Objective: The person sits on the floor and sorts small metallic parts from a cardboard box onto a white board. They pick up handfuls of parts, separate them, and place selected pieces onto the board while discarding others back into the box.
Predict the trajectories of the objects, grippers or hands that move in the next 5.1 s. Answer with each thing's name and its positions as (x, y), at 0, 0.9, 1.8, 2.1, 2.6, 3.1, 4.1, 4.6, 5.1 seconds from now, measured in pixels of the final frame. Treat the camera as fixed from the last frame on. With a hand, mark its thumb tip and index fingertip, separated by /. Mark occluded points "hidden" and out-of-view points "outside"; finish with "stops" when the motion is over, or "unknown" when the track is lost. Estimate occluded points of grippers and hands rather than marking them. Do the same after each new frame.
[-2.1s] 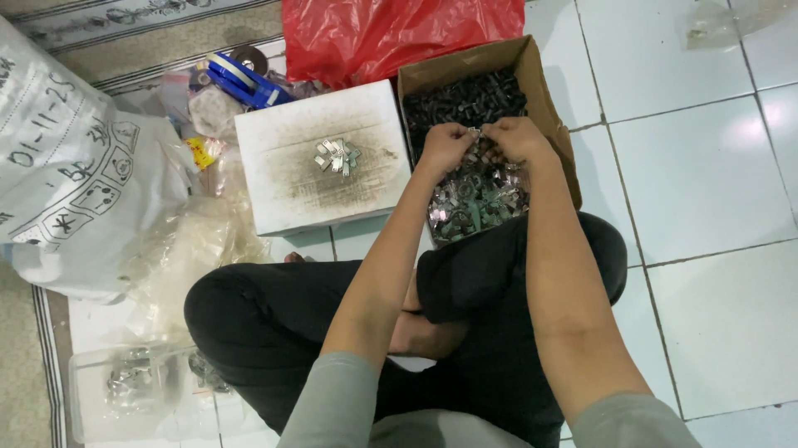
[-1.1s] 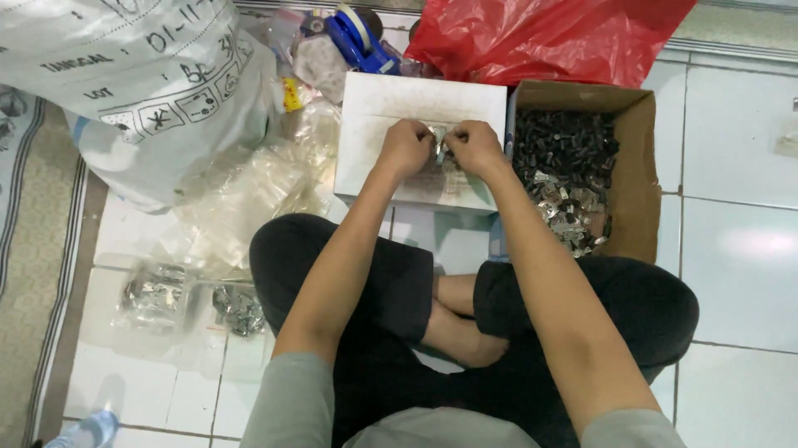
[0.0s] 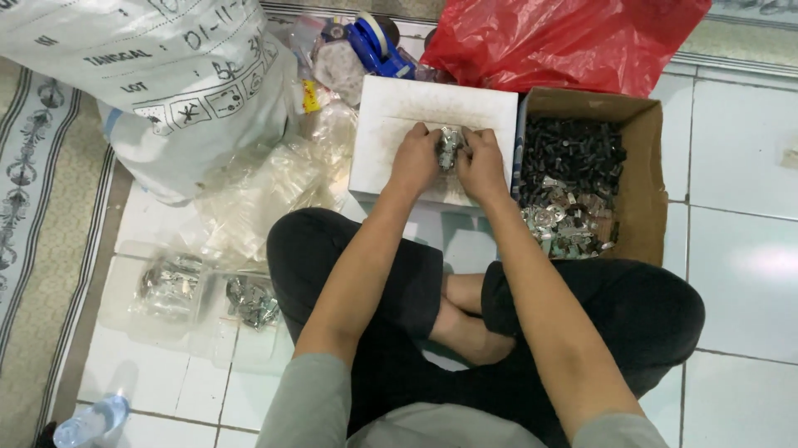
small clear plastic bag: hidden hidden hidden (336, 115) (453, 204) (460, 220) (478, 236) (453, 189) (433, 156)
left hand: (428, 151)/(440, 135) (333, 108)/(328, 100) (298, 80)/(294, 68) (319, 105)/(326, 94) (438, 212)/(439, 206) (456, 217)/(454, 217) (471, 245)/(466, 243) (476, 209)/(464, 167) (449, 171)/(435, 135)
right hand: (462, 151)/(463, 130) (351, 127)/(346, 116) (321, 94)/(329, 96) (341, 109)/(339, 103) (476, 197)/(487, 188) (474, 214)/(467, 212) (493, 229)/(490, 215) (474, 181)/(474, 168) (468, 138)/(469, 130)

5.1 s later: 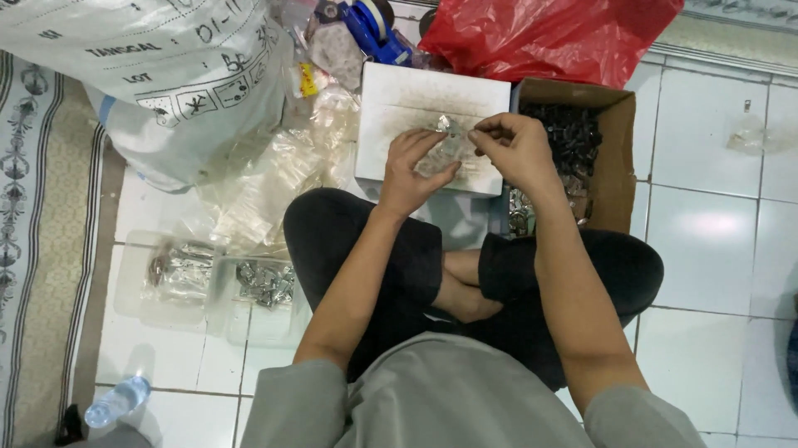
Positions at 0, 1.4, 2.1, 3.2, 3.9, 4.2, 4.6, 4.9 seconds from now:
small clear plastic bag: (443, 151) (423, 138) (421, 141) (428, 143) (427, 142) (427, 140) (427, 140) (424, 147)
pile of small silver metal parts: (445, 127) (451, 139) (434, 118) (438, 139) (430, 142) (428, 142) (428, 143) (425, 151)
left hand: (458, 165)/(446, 132) (438, 149)/(421, 120) (440, 150)/(424, 121) (441, 157)/(429, 127) (443, 152)/(427, 126) (444, 152)/(427, 125) (444, 149)/(426, 126) (441, 155)/(428, 127)
right hand: (476, 135)/(476, 127) (448, 139)/(447, 126) (432, 120)/(437, 112) (441, 145)/(444, 132) (447, 134)/(438, 124) (446, 128)/(437, 117) (448, 132)/(444, 116) (427, 135)/(430, 117)

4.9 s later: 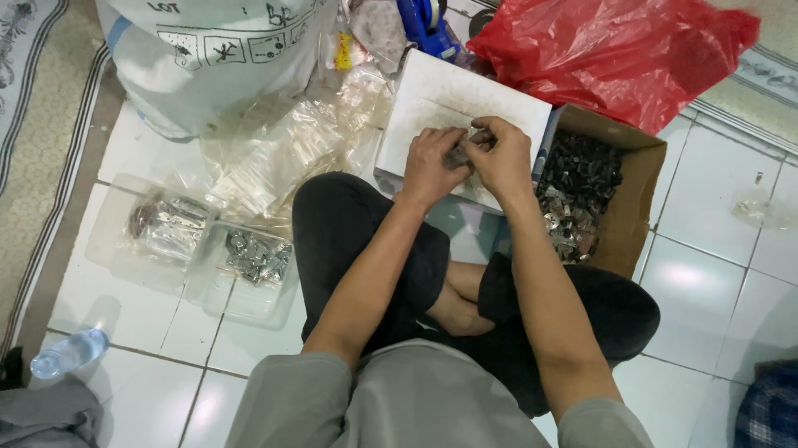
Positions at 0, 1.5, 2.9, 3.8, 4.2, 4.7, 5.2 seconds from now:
small clear plastic bag: (458, 153) (451, 142) (456, 141) (428, 132) (446, 139) (453, 148) (455, 147)
pile of small silver metal parts: (456, 157) (447, 146) (454, 146) (427, 134) (443, 142) (451, 150) (452, 149)
left hand: (473, 165)/(466, 134) (470, 148)/(458, 118) (473, 153)/(460, 123) (450, 127)/(432, 98) (467, 142)/(452, 114) (475, 152)/(461, 124) (473, 156)/(461, 124)
right hand: (466, 142)/(473, 124) (479, 137)/(477, 132) (472, 121)/(472, 114) (435, 155)/(444, 128) (476, 147)/(472, 138) (469, 168)/(463, 159) (487, 141)/(496, 117)

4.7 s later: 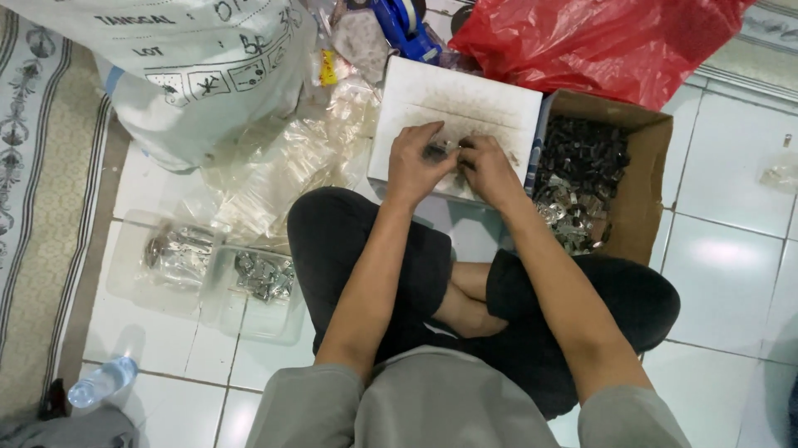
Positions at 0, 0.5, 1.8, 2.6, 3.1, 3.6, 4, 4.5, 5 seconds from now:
small clear plastic bag: (438, 149) (440, 148) (429, 143) (437, 140) (433, 142) (434, 143) (428, 133) (411, 134) (411, 132)
left hand: (459, 151)/(443, 125) (458, 155)/(443, 125) (449, 144)/(431, 119) (453, 148)/(433, 119) (451, 152)/(432, 120) (450, 154)/(434, 120) (440, 119)/(434, 110) (411, 110)/(413, 107) (408, 113)/(410, 103)
right hand: (461, 167)/(454, 158) (474, 138)/(479, 113) (449, 156)/(463, 144) (472, 122)/(471, 117) (447, 127)/(445, 122) (448, 136)/(453, 118) (449, 120)/(452, 100) (433, 131)/(430, 119) (432, 135)/(436, 124)

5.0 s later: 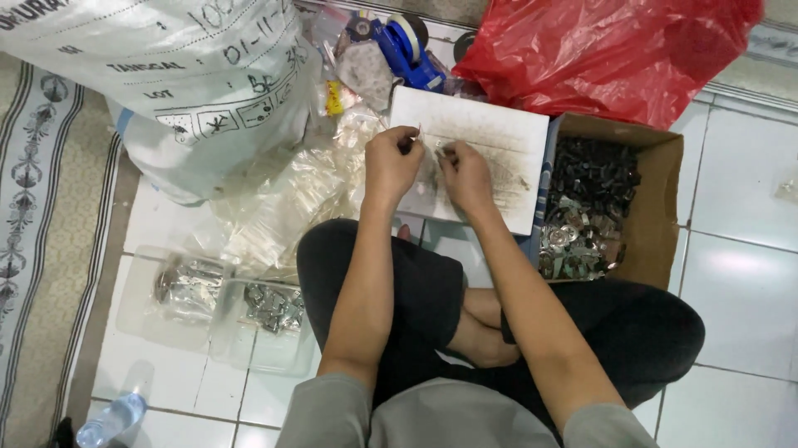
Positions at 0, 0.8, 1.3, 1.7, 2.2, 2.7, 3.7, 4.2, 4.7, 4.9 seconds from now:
small clear plastic bag: (420, 162) (441, 160) (460, 161) (467, 169) (470, 169) (460, 170) (465, 166) (469, 169) (482, 187) (488, 193)
left hand: (416, 144)/(419, 134) (442, 149)/(444, 139) (456, 158)/(456, 143) (469, 166)/(469, 148) (470, 166)/(471, 147) (459, 158)/(461, 141) (465, 169)/(464, 140) (467, 171)/(470, 143) (474, 175)/(484, 152) (478, 183)/(484, 173)
right hand: (441, 161)/(444, 151) (464, 156)/(465, 146) (469, 147)/(469, 139) (476, 155)/(481, 147) (476, 155)/(484, 148) (481, 184)/(485, 170) (473, 155)/(477, 148) (473, 152)/(474, 148) (497, 170)/(493, 160) (501, 178)/(499, 168)

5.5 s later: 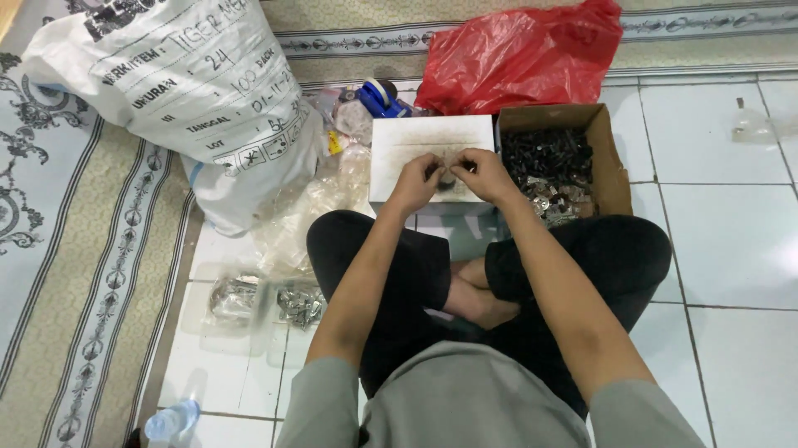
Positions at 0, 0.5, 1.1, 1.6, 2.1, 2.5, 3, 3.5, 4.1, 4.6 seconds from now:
small clear plastic bag: (446, 175) (453, 171) (451, 172) (446, 175) (448, 175) (446, 180) (444, 176) (438, 169) (289, 230) (283, 298)
pile of small silver metal parts: (446, 180) (453, 174) (451, 173) (446, 175) (448, 175) (446, 180) (444, 176) (439, 170) (289, 232) (283, 299)
left hand: (442, 169)/(445, 167) (458, 179)/(454, 175) (441, 169)/(435, 167) (443, 198)/(443, 173) (449, 198)/(446, 169) (447, 192)/(444, 170) (441, 184)/(433, 174) (432, 173)/(429, 175) (284, 235)/(283, 228) (278, 304)/(261, 301)
right hand: (452, 169)/(451, 163) (464, 156)/(462, 155) (458, 175)/(459, 174) (450, 198)/(448, 173) (451, 203)/(452, 173) (451, 206)/(447, 171) (448, 181)/(459, 168) (444, 173)/(450, 174) (298, 227)/(299, 224) (298, 290)/(288, 271)

